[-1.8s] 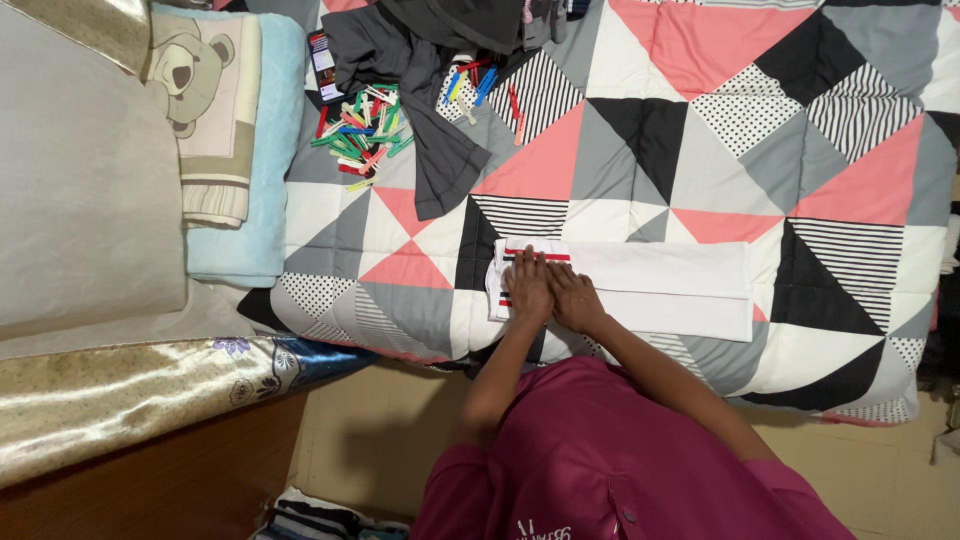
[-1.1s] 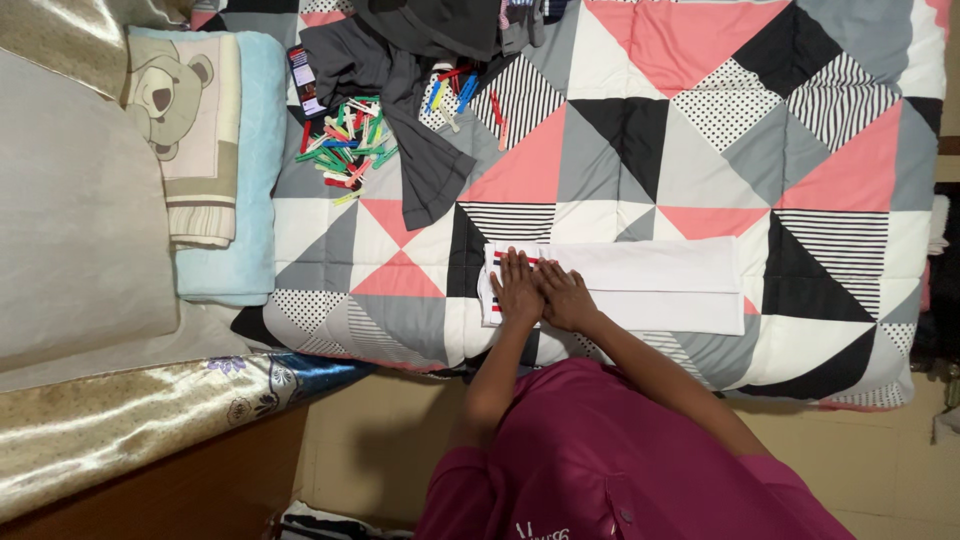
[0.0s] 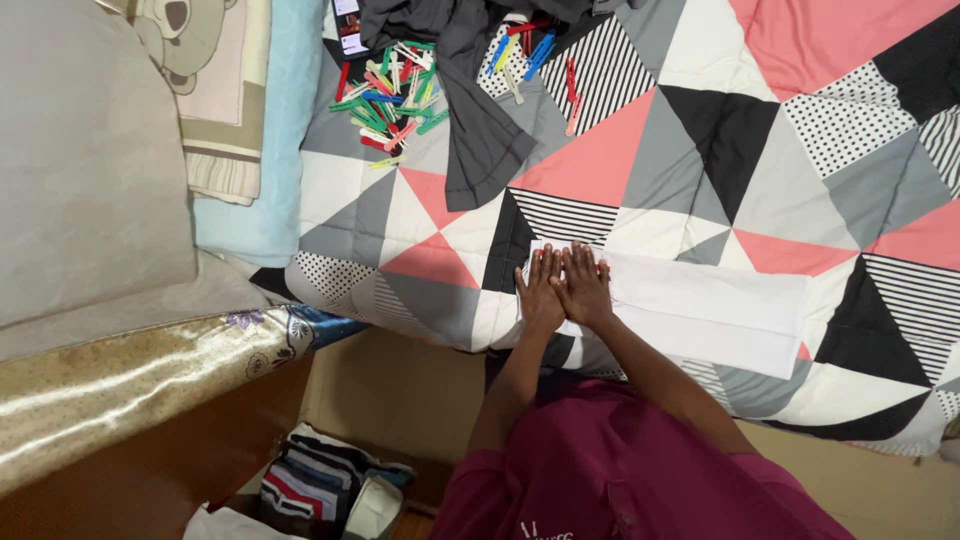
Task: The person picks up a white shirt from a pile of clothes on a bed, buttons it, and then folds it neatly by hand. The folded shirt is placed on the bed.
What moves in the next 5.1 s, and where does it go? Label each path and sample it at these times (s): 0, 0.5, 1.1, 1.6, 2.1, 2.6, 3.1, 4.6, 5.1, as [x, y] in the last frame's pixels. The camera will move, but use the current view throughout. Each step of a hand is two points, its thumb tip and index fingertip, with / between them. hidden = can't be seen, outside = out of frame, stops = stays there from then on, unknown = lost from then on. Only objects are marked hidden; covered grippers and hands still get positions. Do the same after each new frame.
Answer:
white shirt with red and navy striped trim: [666, 307] [662, 308] [659, 307] [664, 300] [673, 268] [671, 262] [671, 262] [667, 260] [648, 252]
left hand: [568, 280]/[557, 249] [564, 280]/[554, 250] [562, 269]/[531, 234] [556, 271]/[546, 249] [561, 230]/[540, 194] [601, 237]/[583, 205] [602, 240]/[575, 209] [600, 251]/[581, 214] [649, 248]/[636, 223]
right hand: [554, 278]/[568, 246] [565, 277]/[588, 247] [702, 273]/[732, 243] [763, 292]/[759, 274] [782, 265]/[802, 229] [630, 251]/[652, 224] [728, 258]/[762, 236] [790, 267]/[804, 266] [725, 256]/[740, 245]

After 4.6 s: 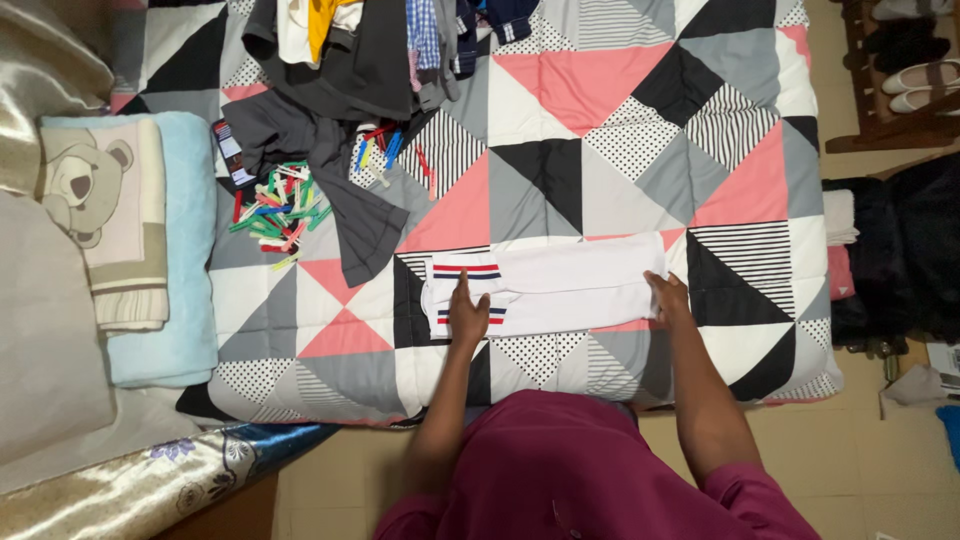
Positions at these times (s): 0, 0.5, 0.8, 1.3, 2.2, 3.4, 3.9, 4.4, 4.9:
white shirt with red and navy striped trim: [546, 287] [526, 284] [510, 281] [507, 285] [490, 284] [501, 287] [562, 303] stops
left hand: [487, 294]/[462, 268] [523, 280]/[512, 264] [535, 263]/[547, 270] [515, 290]/[507, 270] [452, 288]/[439, 272] [463, 300]/[451, 296] [517, 311]/[503, 320] [507, 306]/[501, 305] [503, 310]/[502, 308]
right hand: [641, 265]/[659, 263] [586, 270]/[594, 258] [543, 289]/[546, 274] [528, 307]/[519, 301] [540, 318]/[534, 309] [558, 287]/[549, 285] [624, 303]/[623, 298] [532, 328]/[521, 316] [517, 327]/[506, 316]

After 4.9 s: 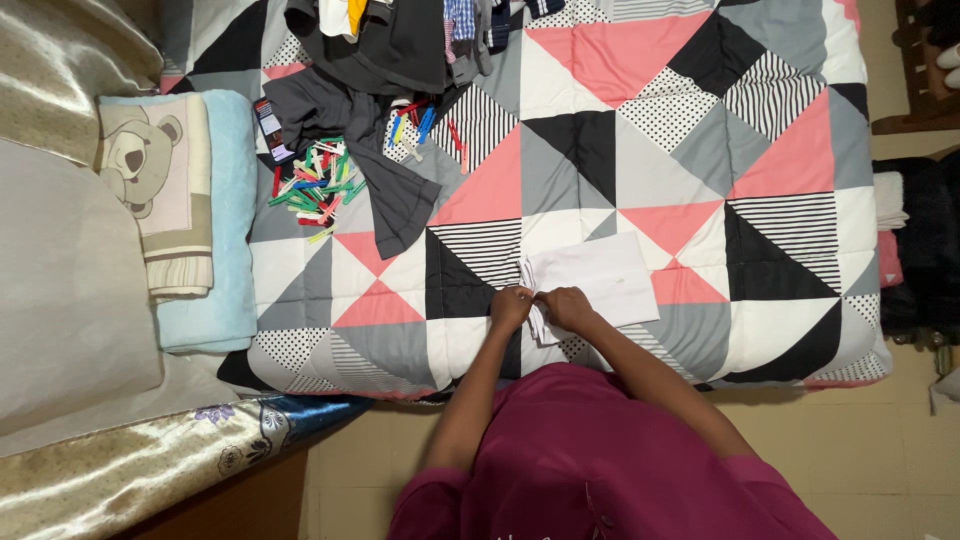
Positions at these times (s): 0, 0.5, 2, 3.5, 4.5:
left hand: [533, 293]/[533, 291] [540, 298]/[536, 296] [542, 285]/[535, 288] [556, 282]/[560, 264] [580, 284]/[563, 262]
right hand: [548, 311]/[536, 300] [554, 305]/[553, 294] [559, 332]/[549, 304] [550, 347]/[550, 304] [581, 288]/[582, 261]

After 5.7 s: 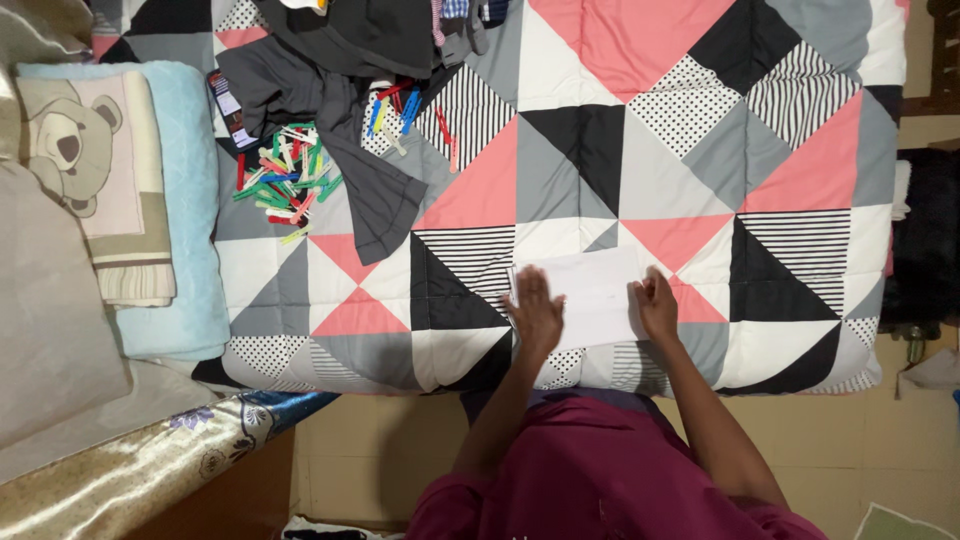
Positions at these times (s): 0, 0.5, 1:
white shirt with red and navy striped trim: [578, 299] [583, 301] [547, 299]
left hand: [562, 293]/[538, 268] [587, 307]/[584, 277] [576, 313]/[571, 283]
right hand: [632, 281]/[647, 266] [625, 314]/[625, 290] [553, 336]/[571, 281]

